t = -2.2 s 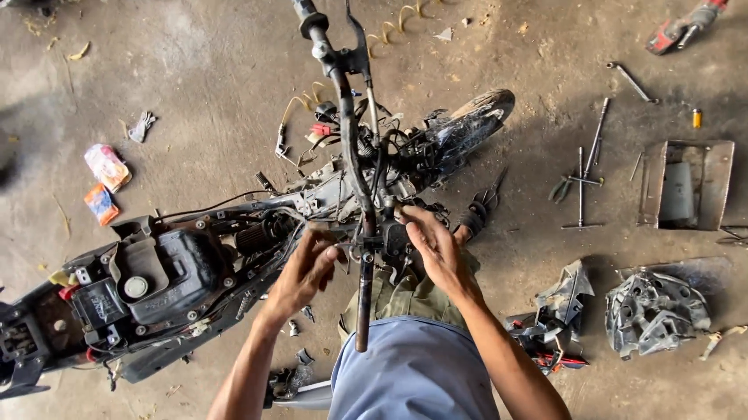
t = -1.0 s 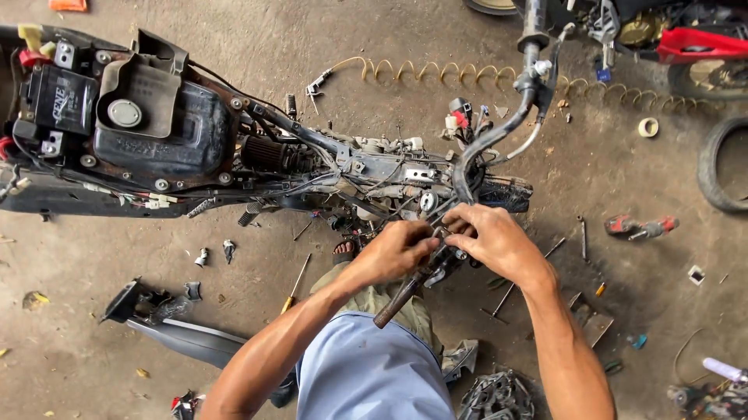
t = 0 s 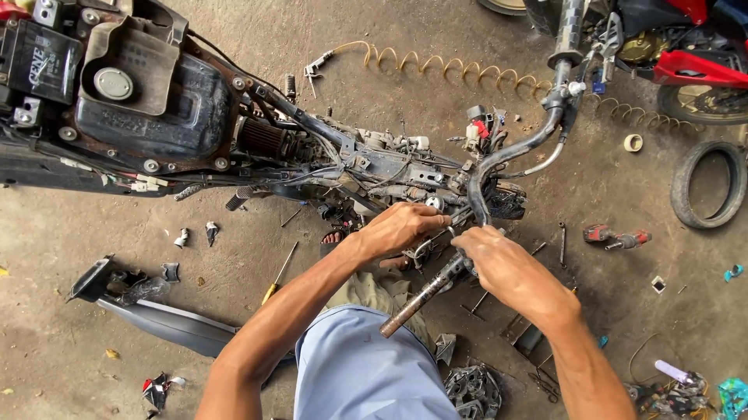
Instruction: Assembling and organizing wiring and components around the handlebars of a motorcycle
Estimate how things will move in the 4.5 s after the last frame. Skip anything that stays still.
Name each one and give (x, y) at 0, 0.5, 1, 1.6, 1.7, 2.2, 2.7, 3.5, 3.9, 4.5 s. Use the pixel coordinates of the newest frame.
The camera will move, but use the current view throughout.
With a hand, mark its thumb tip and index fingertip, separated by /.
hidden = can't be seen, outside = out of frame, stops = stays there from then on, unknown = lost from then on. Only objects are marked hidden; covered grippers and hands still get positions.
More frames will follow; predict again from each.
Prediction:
left hand: (437, 225)/(441, 228) (433, 233)/(455, 229) (423, 232)/(422, 229) (450, 328)/(438, 296) (467, 311)/(469, 299) (441, 196)/(454, 193) (427, 206)/(446, 208) (465, 249)/(469, 242) (459, 194)/(460, 183) (422, 227)/(420, 223)
right hand: (465, 257)/(455, 245) (453, 262)/(455, 259) (513, 242)/(502, 241) (507, 263)/(499, 256) (519, 269)/(514, 266) (482, 281)/(477, 275) (490, 281)/(481, 263) (451, 275)/(477, 244) (455, 272)/(479, 245) (454, 285)/(492, 244)

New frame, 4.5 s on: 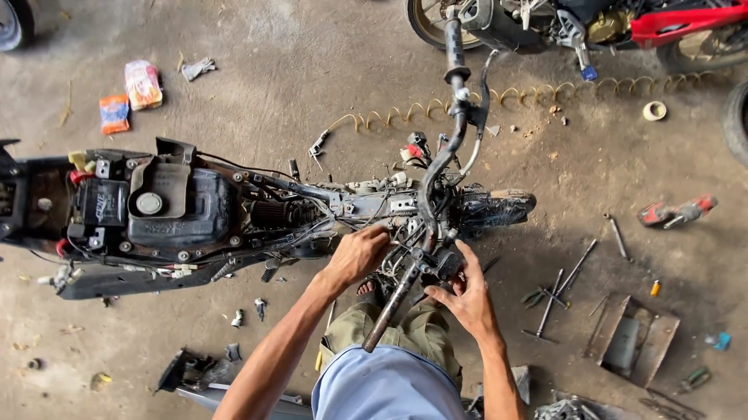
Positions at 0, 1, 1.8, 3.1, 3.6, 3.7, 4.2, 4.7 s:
L-shaped metal socket wrench: (395, 243) (382, 229) (380, 229) (377, 234) (372, 235) stops
left hand: (390, 244)/(389, 241) (377, 221)/(379, 225) (381, 232)/(382, 223) (393, 239)/(396, 239) (395, 240)/(399, 235) (395, 243)/(400, 239) (396, 236)/(395, 242) (405, 251)/(401, 248)

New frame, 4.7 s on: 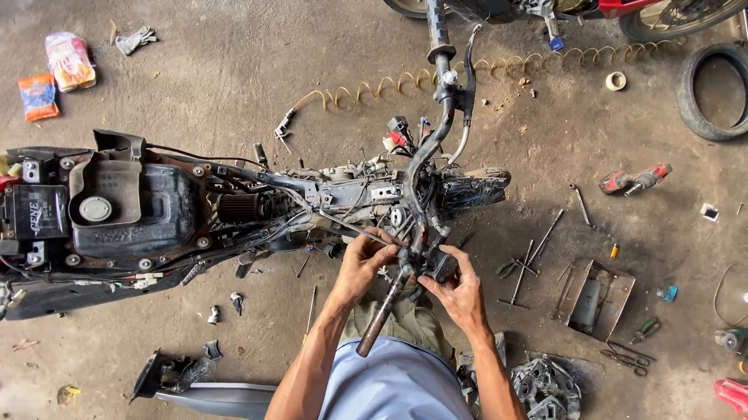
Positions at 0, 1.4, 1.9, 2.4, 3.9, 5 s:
black brake master cylinder with hose: (439, 265) (461, 254) (458, 257) (464, 259) (462, 255) (465, 250)
L-shaped metal socket wrench: (356, 230) (411, 294) (433, 281) (424, 297) (432, 285) (434, 289)
left hand: (394, 248)/(389, 244) (436, 268)/(432, 268) (440, 265)/(436, 267) (441, 267)/(438, 266) (431, 302)/(425, 310) (439, 307)/(432, 311)
right hand: (418, 278)/(440, 246) (463, 270)/(459, 242) (460, 272)/(456, 246) (451, 273)/(456, 250) (455, 273)/(460, 246) (464, 263)/(458, 239)

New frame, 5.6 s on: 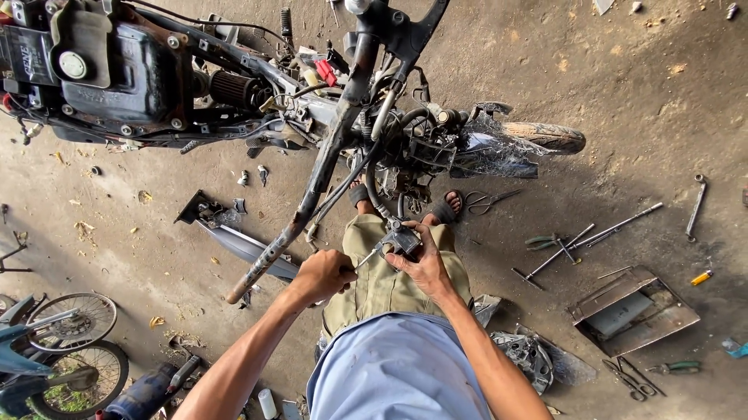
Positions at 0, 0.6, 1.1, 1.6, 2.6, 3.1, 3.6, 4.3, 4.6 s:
L-shaped metal socket wrench: (361, 264) (366, 256) (363, 250) (382, 281) (355, 276) (358, 261) (343, 268) (356, 269) (345, 271)
left hand: (355, 278)/(351, 280) (363, 273)/(354, 273) (345, 269)/(348, 262) (387, 284)/(387, 273) (372, 277)/(372, 267) (374, 265)/(373, 265) (367, 266)/(369, 267) (374, 273)/(373, 265) (370, 267)/(369, 263)

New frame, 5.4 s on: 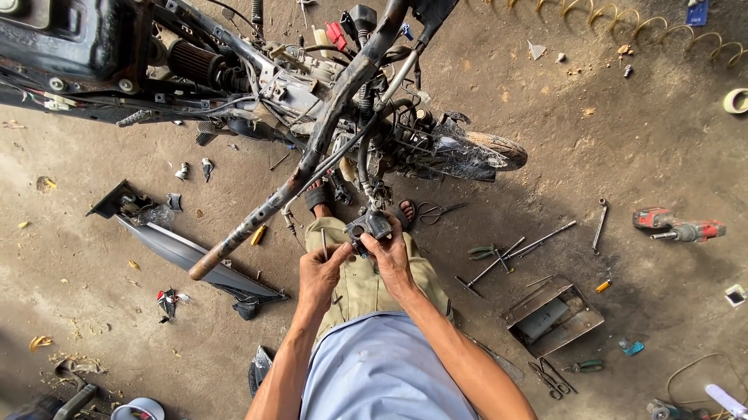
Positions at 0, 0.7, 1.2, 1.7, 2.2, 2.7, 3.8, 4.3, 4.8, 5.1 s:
left hand: (351, 246)/(351, 249) (355, 255)/(347, 243) (327, 267)/(330, 264) (327, 269)/(326, 278) (322, 272)/(321, 276) (315, 266)/(309, 271) (320, 265)/(309, 273) (320, 258)/(314, 266) stops

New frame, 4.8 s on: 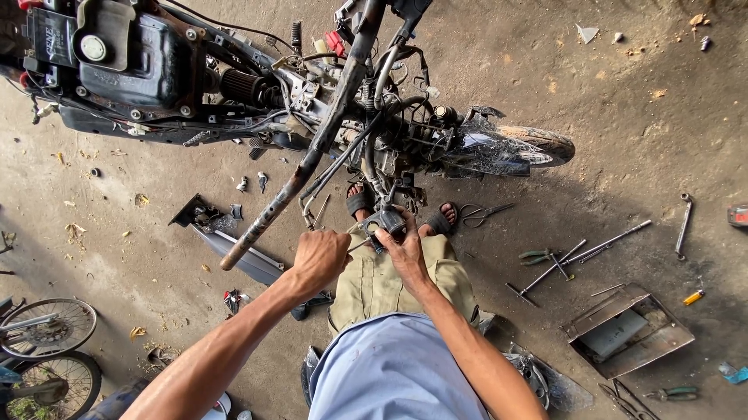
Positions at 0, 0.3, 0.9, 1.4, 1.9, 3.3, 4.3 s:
black brake master cylinder with hose: (386, 224) (385, 223) (387, 225) (386, 221) (351, 212) hidden hidden
L-shaped metal socket wrench: (355, 246) (355, 246) (357, 245) (355, 239) (307, 272) hidden hidden
left hand: (344, 260)/(337, 259) (340, 259)/(335, 260) (340, 261)/(335, 264) (333, 255)/(335, 260) (318, 271)/(327, 274) (382, 94)/(358, 82) (403, 55)/(381, 42)
right hand: (378, 227)/(394, 208) (378, 227)/(393, 208) (378, 226)/(393, 207) (379, 226)/(394, 207) (376, 231)/(387, 207) (379, 114)/(377, 97) (385, 122)/(403, 135)

